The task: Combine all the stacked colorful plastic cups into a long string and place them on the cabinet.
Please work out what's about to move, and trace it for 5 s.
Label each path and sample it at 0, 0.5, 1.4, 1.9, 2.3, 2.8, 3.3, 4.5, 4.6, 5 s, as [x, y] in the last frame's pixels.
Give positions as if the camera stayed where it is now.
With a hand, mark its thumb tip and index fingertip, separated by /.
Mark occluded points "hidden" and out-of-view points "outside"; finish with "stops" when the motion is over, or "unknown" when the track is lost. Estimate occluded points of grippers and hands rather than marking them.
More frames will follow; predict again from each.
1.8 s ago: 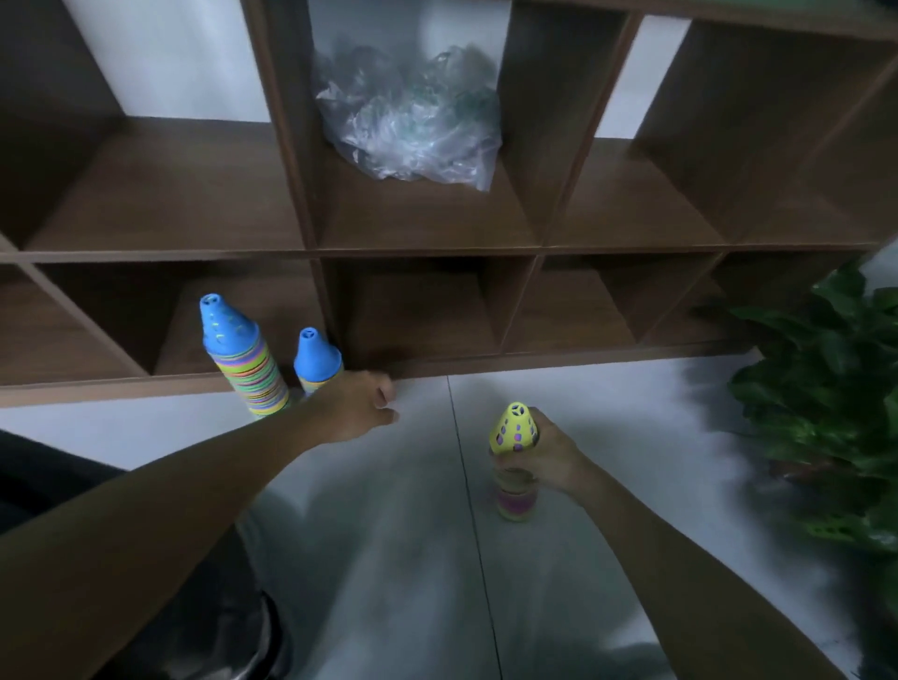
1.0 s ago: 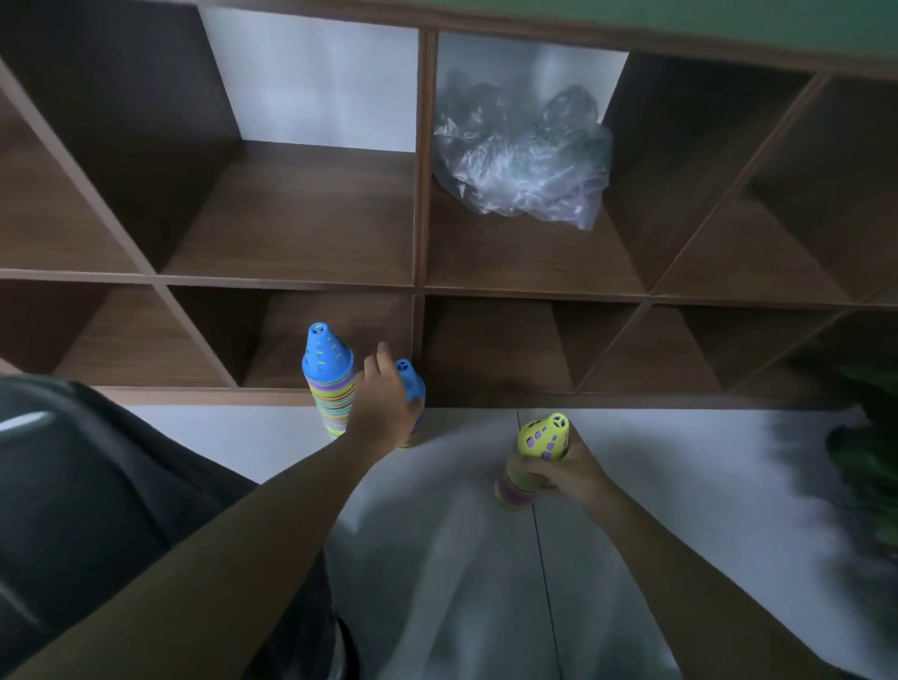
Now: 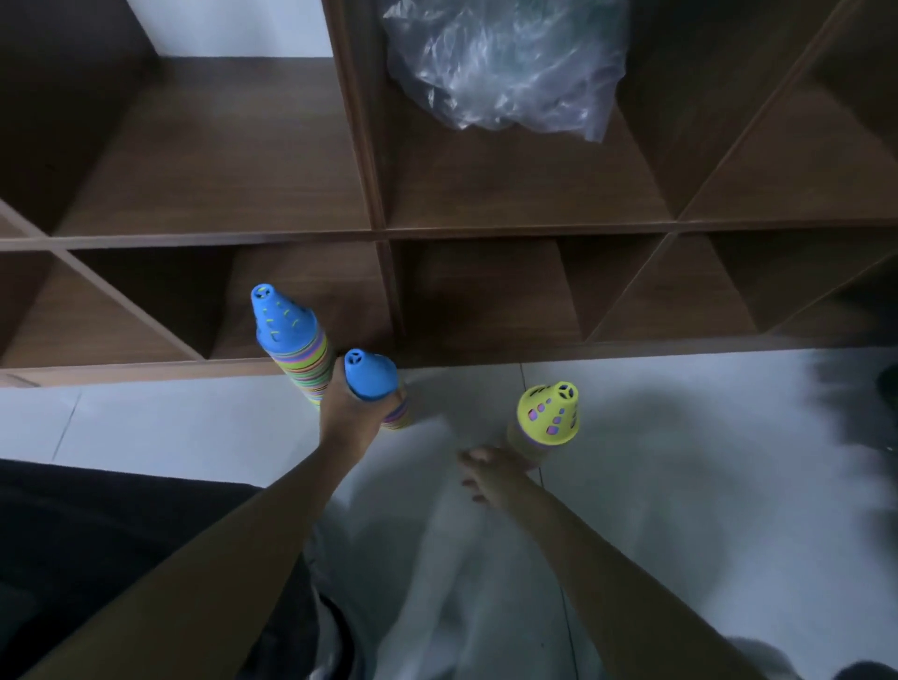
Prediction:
short blue-topped stack of colorful cups: [377, 388] [365, 412] [358, 383] [460, 272] [551, 298] [581, 329] [584, 367] [575, 381] stops
left hand: [405, 395]/[373, 365] [383, 418]/[355, 389] [372, 384]/[349, 357] [490, 255]/[454, 208] [637, 297]/[584, 227] [667, 297]/[611, 230] [671, 365]/[620, 299] [409, 232]/[395, 245] [355, 265]/[345, 264] [291, 329]/[294, 293]
right hand: [455, 455]/[456, 465] [414, 420]/[412, 429] [412, 431]/[415, 429] [521, 362]/[523, 359] [592, 398]/[594, 403] [604, 401]/[587, 400] [621, 394]/[583, 437] [547, 205]/[533, 217] [447, 241]/[440, 250] [344, 349]/[340, 351]

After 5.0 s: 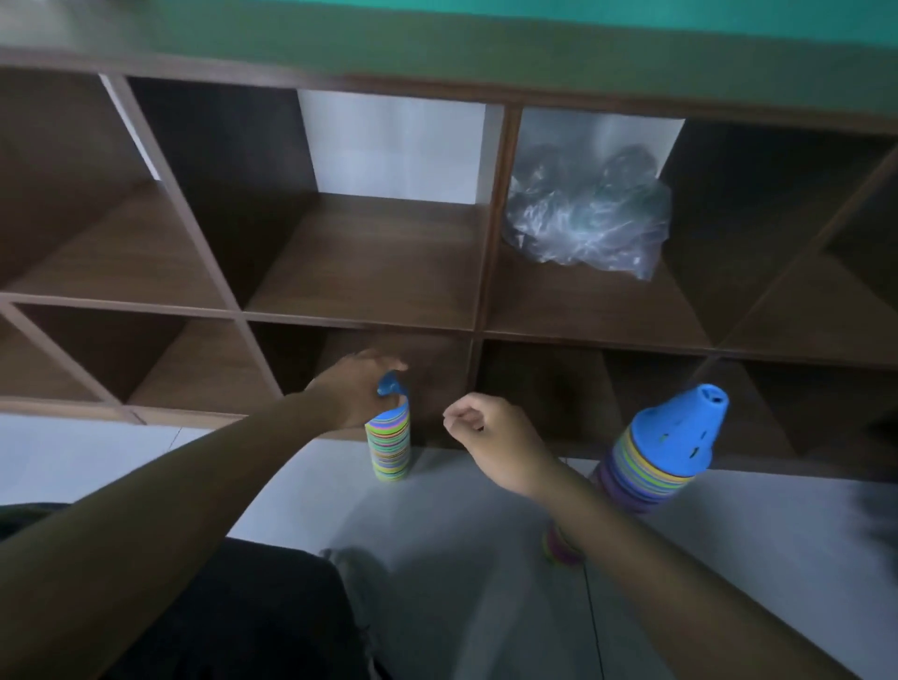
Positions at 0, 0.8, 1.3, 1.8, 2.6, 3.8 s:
tall blue-topped stack of colorful cups: [389, 430] [360, 420] [361, 423] [356, 424] [326, 339] [878, 202]
left hand: [401, 400]/[402, 372] [332, 390]/[342, 377] [341, 386]/[348, 372] [339, 373]/[338, 362] [293, 262]/[273, 252] outside
right hand: [449, 420]/[444, 422] [438, 433]/[420, 456] [428, 433]/[408, 462] [436, 438]/[401, 476] [472, 388]/[430, 415] outside/[767, 404]

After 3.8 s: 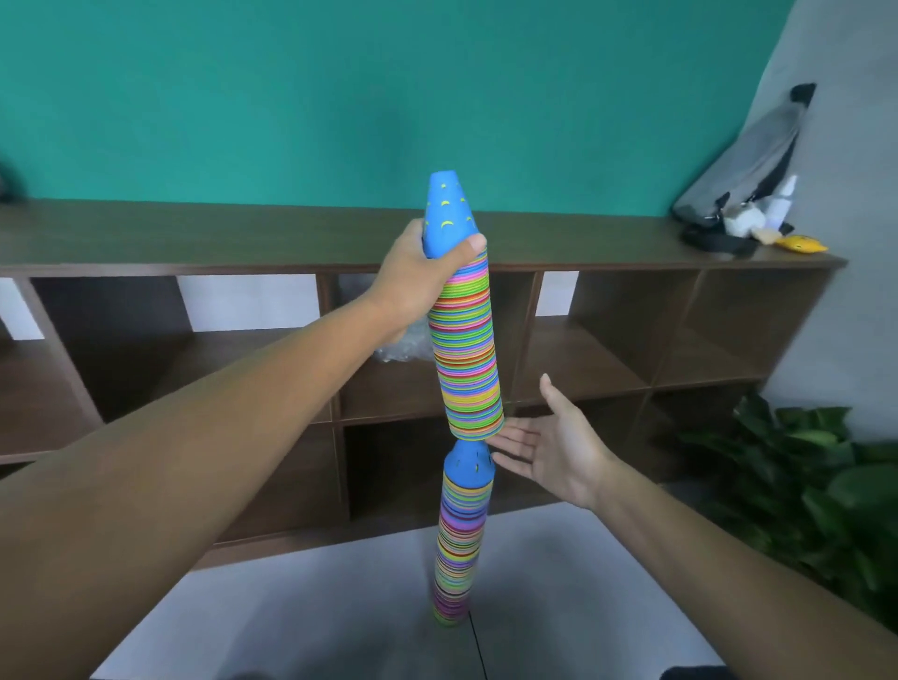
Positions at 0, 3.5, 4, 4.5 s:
yellow-topped stack of colorful cups: [453, 590] [454, 525] [531, 422] [594, 259]
short blue-topped stack of colorful cups: [464, 508] [368, 470] [412, 367] [447, 215]
tall blue-topped stack of colorful cups: [462, 315] [205, 380] [165, 276] [153, 126]
left hand: [490, 239]/[458, 242] [157, 318]/[180, 332] [44, 180]/[108, 215] outside/[81, 86]
right hand: [536, 376]/[492, 423] [491, 516]/[481, 535] [582, 422]/[573, 426] [652, 252]/[642, 262]

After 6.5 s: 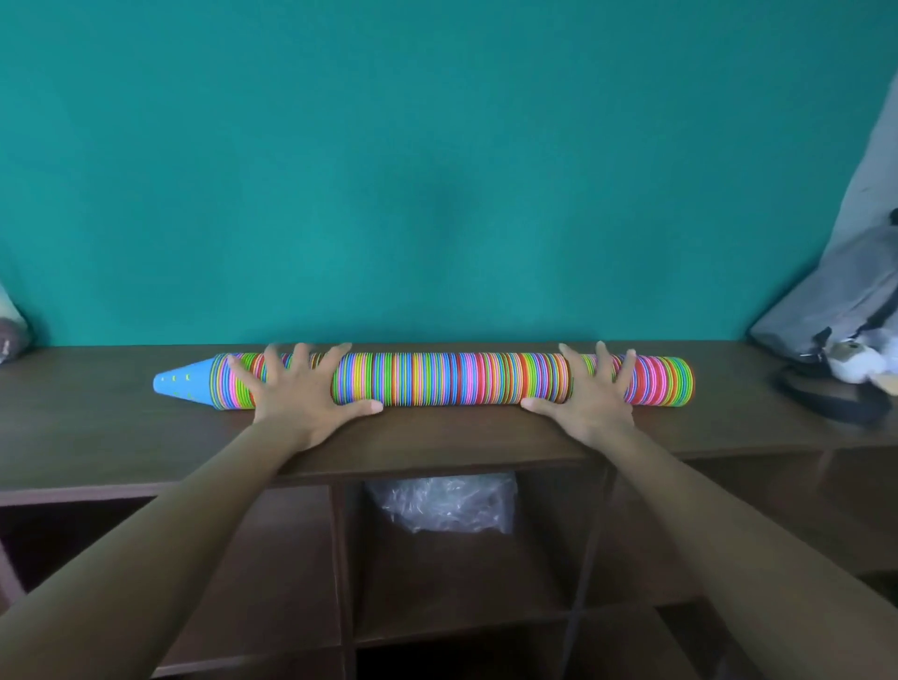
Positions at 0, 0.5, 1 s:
yellow-topped stack of colorful cups: [624, 380] [567, 329] [554, 305]
short blue-topped stack of colorful cups: [484, 379] [463, 338] [462, 322]
tall blue-topped stack of colorful cups: [292, 381] [312, 337] [322, 322]
left hand: [384, 396]/[348, 345] [392, 343]/[367, 322] [347, 317]/[306, 288]
right hand: [523, 399]/[564, 346] [503, 351]/[529, 315] [500, 335]/[530, 304]

